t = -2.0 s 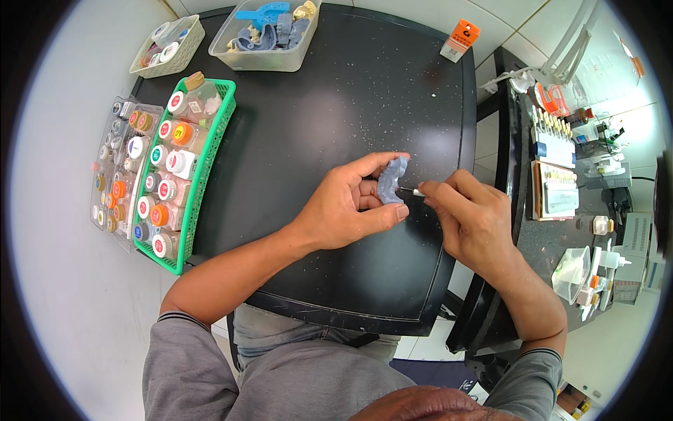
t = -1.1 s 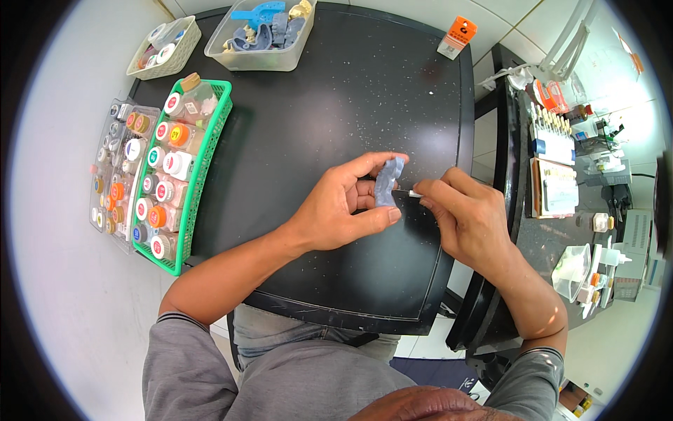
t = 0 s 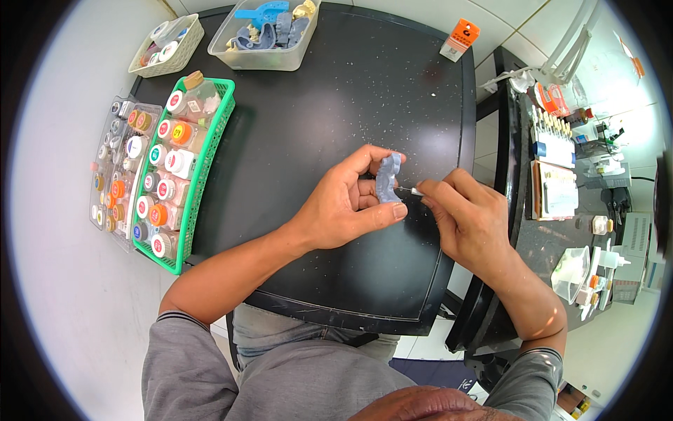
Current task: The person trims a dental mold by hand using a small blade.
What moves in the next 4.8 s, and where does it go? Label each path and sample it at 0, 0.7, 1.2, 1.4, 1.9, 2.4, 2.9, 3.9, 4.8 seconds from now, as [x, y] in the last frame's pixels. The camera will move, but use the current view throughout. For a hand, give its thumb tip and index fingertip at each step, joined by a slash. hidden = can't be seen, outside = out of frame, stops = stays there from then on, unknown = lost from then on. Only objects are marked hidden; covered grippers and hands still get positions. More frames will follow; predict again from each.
blue-gray dental mold: [386, 178] [386, 183] [387, 183] [387, 184] [387, 188] [388, 186] [388, 187] [390, 196] [386, 187]
left hand: [400, 213]/[401, 158] [402, 217]/[403, 162] [402, 215]/[404, 162] [403, 217]/[404, 163] [403, 222]/[407, 167] [402, 218]/[406, 163] [403, 218]/[406, 165] [399, 232]/[414, 173] [398, 227]/[405, 161]

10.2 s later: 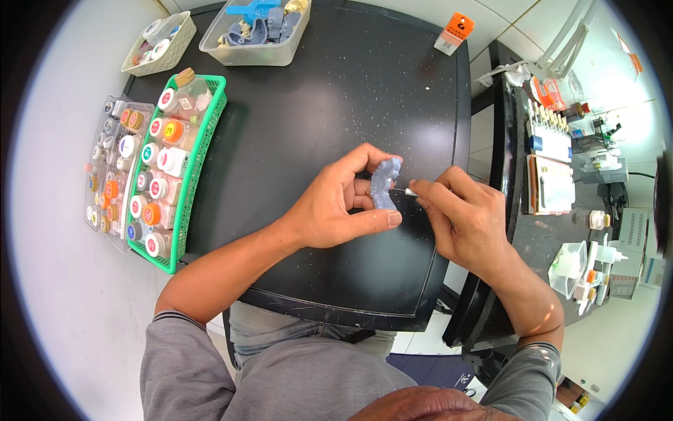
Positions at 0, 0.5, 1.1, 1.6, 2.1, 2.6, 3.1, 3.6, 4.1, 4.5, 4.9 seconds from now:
blue-gray dental mold: [381, 184] [382, 184] [382, 184] [382, 183] [382, 184] [383, 189] [386, 193] [388, 195] [375, 176] [347, 157] [349, 156]
left hand: [396, 221]/[399, 164] [398, 218]/[400, 164] [398, 222]/[401, 164] [398, 219]/[400, 163] [397, 220]/[401, 164] [395, 228]/[405, 167] [394, 233]/[408, 171] [394, 235]/[413, 170] [388, 213]/[396, 148] [359, 188]/[359, 140] [360, 185]/[359, 140]

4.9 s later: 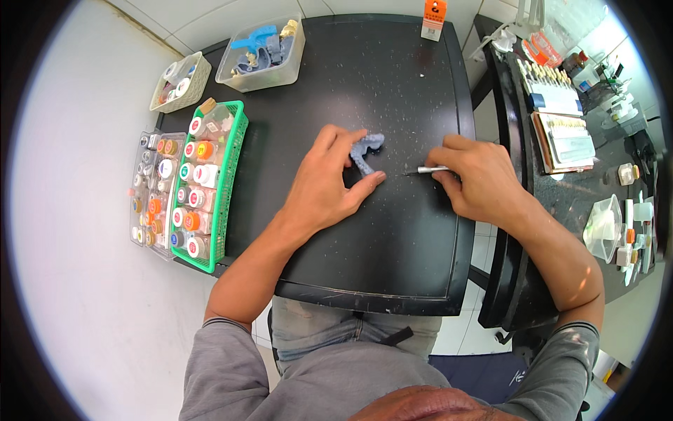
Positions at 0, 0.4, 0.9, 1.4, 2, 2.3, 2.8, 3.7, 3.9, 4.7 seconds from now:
blue-gray dental mold: [361, 151] [384, 154] [389, 160] [387, 165] [389, 172] stops
small metal scalpel: [425, 169] [426, 151] [421, 163] [422, 167] stops
left hand: [375, 176]/[366, 135] [396, 184]/[386, 126] [395, 189]/[395, 135] [402, 192]/[392, 132] [403, 205]/[399, 143] [404, 203]/[400, 146] [403, 206]/[402, 146] [403, 204]/[404, 144] [403, 203]/[404, 144] [397, 203]/[405, 146]
right hand: [444, 174]/[440, 167] [431, 159]/[438, 157] [430, 170]/[436, 168] [433, 172]/[434, 170] [435, 179]/[422, 168] stops

